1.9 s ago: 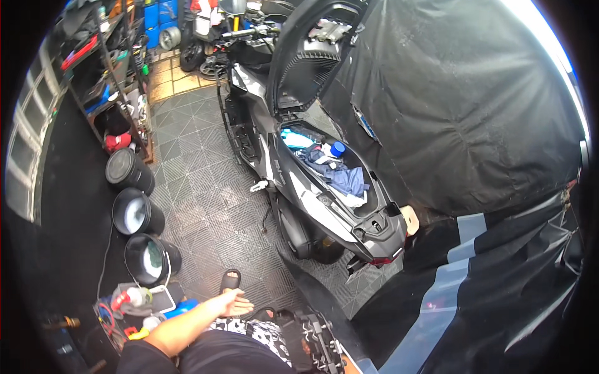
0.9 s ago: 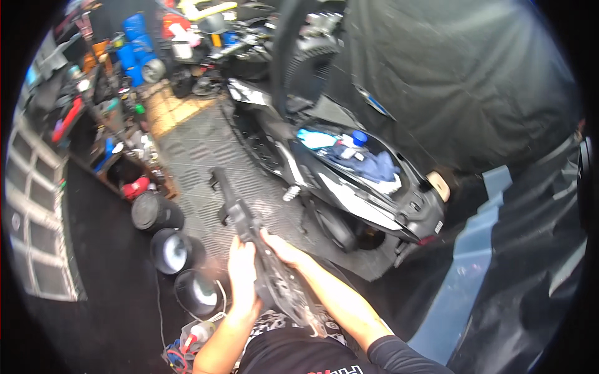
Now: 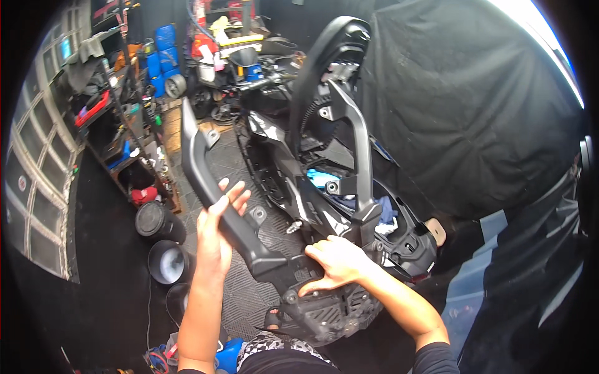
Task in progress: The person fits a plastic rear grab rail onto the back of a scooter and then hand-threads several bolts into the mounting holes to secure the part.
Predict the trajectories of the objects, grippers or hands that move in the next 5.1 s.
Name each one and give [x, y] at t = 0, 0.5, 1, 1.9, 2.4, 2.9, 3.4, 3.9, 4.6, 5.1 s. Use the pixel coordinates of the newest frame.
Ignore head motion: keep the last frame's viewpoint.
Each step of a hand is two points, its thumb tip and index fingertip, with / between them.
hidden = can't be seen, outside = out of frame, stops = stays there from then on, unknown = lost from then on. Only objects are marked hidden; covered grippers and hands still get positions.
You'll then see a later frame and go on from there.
black grab rail with luggage plate: [309, 268] [408, 317] [438, 328] [439, 263] [435, 258] [431, 260] [435, 261] [433, 262] [429, 265] [427, 266]
left hand: [219, 194]/[230, 180] [333, 246]/[334, 255] [391, 250]/[388, 260] [379, 237]/[381, 245] [384, 246]/[386, 250] [382, 248]/[382, 252] [386, 256]/[386, 261] [387, 255]/[386, 262] [381, 255]/[375, 263] [382, 252]/[377, 263]
right hand: [305, 293]/[316, 254] [394, 343]/[409, 308] [419, 353]/[437, 332] [436, 278]/[434, 263] [440, 270]/[434, 257] [436, 272]/[429, 260] [441, 275]/[432, 263] [438, 276]/[430, 263] [432, 279]/[425, 267] [431, 280]/[424, 267]

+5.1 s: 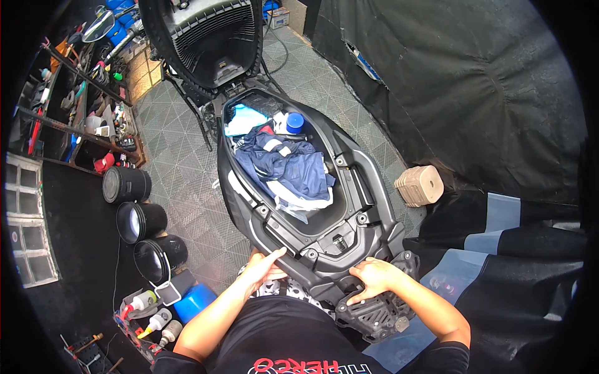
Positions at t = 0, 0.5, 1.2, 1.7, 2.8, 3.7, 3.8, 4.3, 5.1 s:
left hand: [284, 248]/[284, 254] [282, 246]/[282, 256] [327, 302]/[341, 274] [326, 301]/[339, 274] [323, 302]/[338, 276] [319, 299]/[341, 271] [321, 298]/[347, 269] [323, 286]/[337, 268] [267, 206]/[258, 189]
right hand: [352, 302]/[357, 273] [352, 300]/[355, 270] [354, 269]/[355, 261] [355, 272]/[358, 262] [412, 284]/[407, 286] [415, 287]/[412, 296] [415, 286]/[411, 295] [414, 285]/[409, 291] [421, 281]/[407, 289]

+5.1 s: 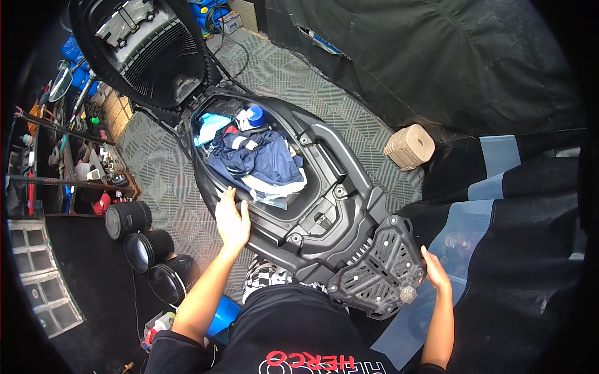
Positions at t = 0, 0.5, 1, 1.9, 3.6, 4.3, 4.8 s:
left hand: [245, 200]/[233, 186] [241, 202]/[231, 186] [234, 202]/[227, 185] [220, 203]/[211, 193] [154, 243]/[163, 245] [117, 209]/[126, 216] [107, 198]/[112, 201]
right hand: [425, 245]/[414, 256] [433, 244]/[413, 252] [429, 245]/[409, 252] [434, 238]/[413, 244] [114, 205]/[120, 200] [62, 147]/[64, 147] [34, 152]/[28, 151]

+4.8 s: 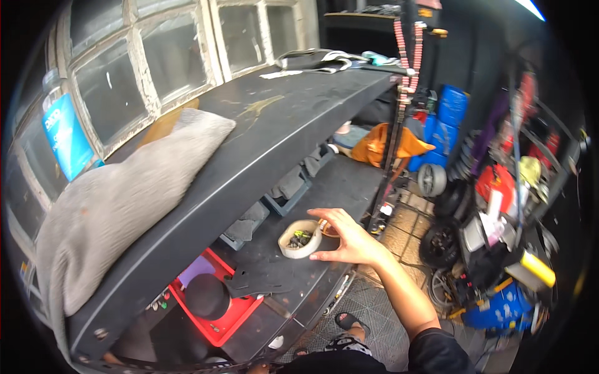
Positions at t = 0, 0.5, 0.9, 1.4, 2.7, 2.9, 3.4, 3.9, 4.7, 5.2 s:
beige tape roll: [299, 238] [297, 240] [297, 238] [332, 195] [328, 196] stops
single metal mounting bolt: hidden hidden hidden hidden hidden hidden [294, 253] [293, 263] [319, 279] [312, 343]
handful of metal bolts: hidden hidden hidden [303, 242] [310, 234] [316, 223] [302, 234] [302, 238] [387, 285] [341, 368]
left hand: [274, 362]/[273, 360] [324, 355]/[321, 357] [329, 323]/[325, 323] [330, 278]/[329, 275] [289, 255]/[285, 260] [300, 254]/[289, 258] [305, 260]/[297, 252] [306, 270]/[297, 263] [330, 288]/[319, 285] [321, 355]/[308, 359]
right hand: [316, 258]/[314, 211] [311, 253]/[283, 221] [311, 251]/[286, 220] [337, 207]/[324, 176] [315, 236]/[307, 227] [313, 227]/[307, 221] [300, 225]/[293, 228] [303, 243]/[300, 236] [398, 295]/[395, 298] [387, 340]/[385, 340]

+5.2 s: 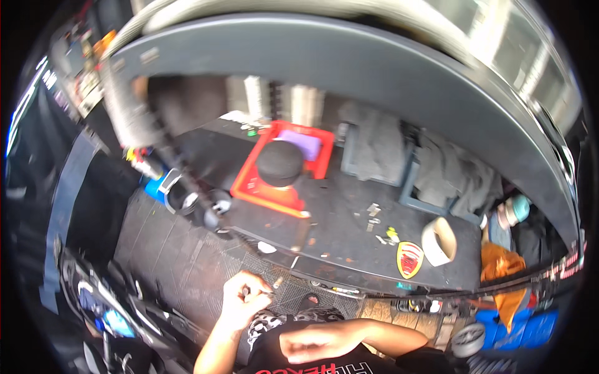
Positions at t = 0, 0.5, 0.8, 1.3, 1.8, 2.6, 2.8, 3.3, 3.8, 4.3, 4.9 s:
single metal mounting bolt: [277, 283] [151, 290] [129, 296] [99, 251] [74, 235] [64, 250] [63, 252] [63, 252] [75, 261] stops
handful of metal bolts: [253, 316] [180, 280] [134, 288] [100, 248] [82, 232] [67, 250] [66, 252] [65, 253] [63, 243] [67, 231] [69, 229]
left hand: [264, 296]/[257, 283] [147, 299]/[149, 290] [132, 300]/[128, 294] [100, 253]/[99, 252] [78, 236]/[72, 236] [63, 248]/[64, 252] [62, 249]/[64, 253] [62, 249]/[63, 253] [75, 260]/[76, 262] [80, 264]/[80, 265] [78, 261]/[80, 267]
right hand: [292, 357]/[292, 353] [180, 268]/[177, 275] [129, 281]/[131, 287] [96, 249]/[98, 251] [79, 235]/[80, 235] [66, 252]/[67, 251] [65, 254]/[66, 253] [64, 255]/[65, 254] [61, 245]/[62, 243] [66, 233]/[66, 231] [67, 232]/[68, 230]

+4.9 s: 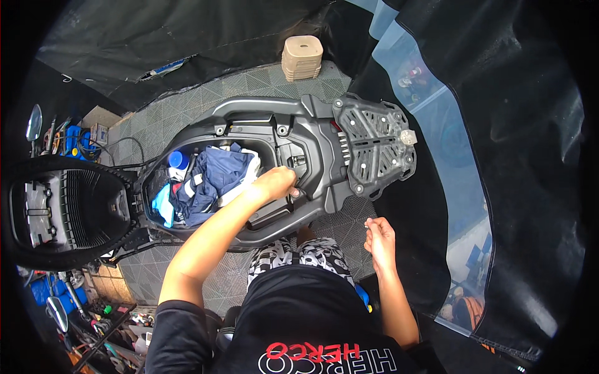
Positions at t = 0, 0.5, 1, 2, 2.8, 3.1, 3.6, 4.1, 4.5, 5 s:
left hand: [297, 190]/[287, 185] [296, 196]/[288, 191] [296, 195]/[289, 192] [296, 196]/[288, 193] stops
right hand: [369, 217]/[368, 222] [382, 206]/[373, 217] [399, 163]/[391, 180] [395, 168]/[397, 186] stops

